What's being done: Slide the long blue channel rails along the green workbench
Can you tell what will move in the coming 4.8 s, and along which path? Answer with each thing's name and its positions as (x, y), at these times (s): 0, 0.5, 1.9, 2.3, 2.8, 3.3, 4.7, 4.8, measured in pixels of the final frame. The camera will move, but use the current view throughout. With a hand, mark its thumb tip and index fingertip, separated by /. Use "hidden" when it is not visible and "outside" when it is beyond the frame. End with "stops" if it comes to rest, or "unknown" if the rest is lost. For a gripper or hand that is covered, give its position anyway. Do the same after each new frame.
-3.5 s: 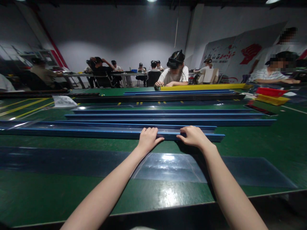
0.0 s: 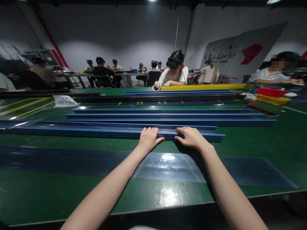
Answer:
long blue channel rail: (100, 131) (100, 131) (100, 131) (100, 131) (101, 131) (107, 131) (112, 130) (114, 130)
left hand: (164, 138)/(157, 134) (164, 138)/(156, 134) (164, 139)/(157, 134) (164, 138)/(157, 134) (164, 139)/(159, 134) (164, 137)/(158, 133) (163, 137)/(162, 129) (163, 137)/(161, 129)
right hand: (176, 137)/(176, 134) (174, 137)/(174, 133) (167, 136)/(170, 135) (169, 135)/(171, 135) (171, 135)/(173, 135) (179, 134)/(182, 135) stops

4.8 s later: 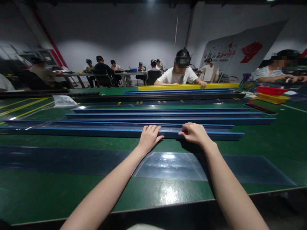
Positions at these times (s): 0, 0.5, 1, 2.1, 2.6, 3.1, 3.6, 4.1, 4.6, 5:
left hand: (164, 136)/(161, 128) (163, 136)/(158, 130) (163, 136)/(158, 132) (164, 138)/(159, 131) (164, 138)/(158, 133) (164, 138)/(157, 134) (165, 138)/(157, 135) (164, 138)/(158, 134) stops
right hand: (179, 133)/(183, 134) (178, 133)/(183, 133) (174, 135)/(178, 134) (177, 134)/(181, 136) (175, 136)/(176, 134) (174, 136)/(174, 133) stops

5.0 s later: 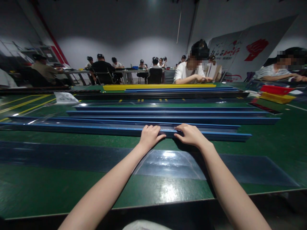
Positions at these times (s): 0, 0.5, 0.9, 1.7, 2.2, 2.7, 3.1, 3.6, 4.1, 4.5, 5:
long blue channel rail: (119, 128) (120, 128) (120, 128) (119, 128) (120, 129) (120, 129) (120, 128) (128, 128) stops
right hand: (175, 135)/(175, 131) (175, 134)/(175, 131) (175, 134)/(175, 131) (175, 134)/(176, 131) (177, 134)/(178, 134) (173, 134)/(174, 134) (174, 133)/(176, 134) (183, 132)/(185, 134) (178, 133)/(182, 133) (173, 133)/(175, 133) (175, 132)/(178, 133)

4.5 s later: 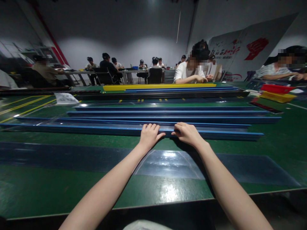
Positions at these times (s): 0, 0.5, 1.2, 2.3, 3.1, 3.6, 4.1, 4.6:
long blue channel rail: (129, 128) (130, 128) (137, 129) (137, 128) (140, 129) stops
right hand: (173, 133)/(175, 132) (175, 132)/(178, 133) (181, 132)/(185, 132) (175, 132)/(179, 132) (179, 132)/(183, 133) (174, 134)/(176, 132) (173, 134)/(173, 131) (173, 134)/(173, 131)

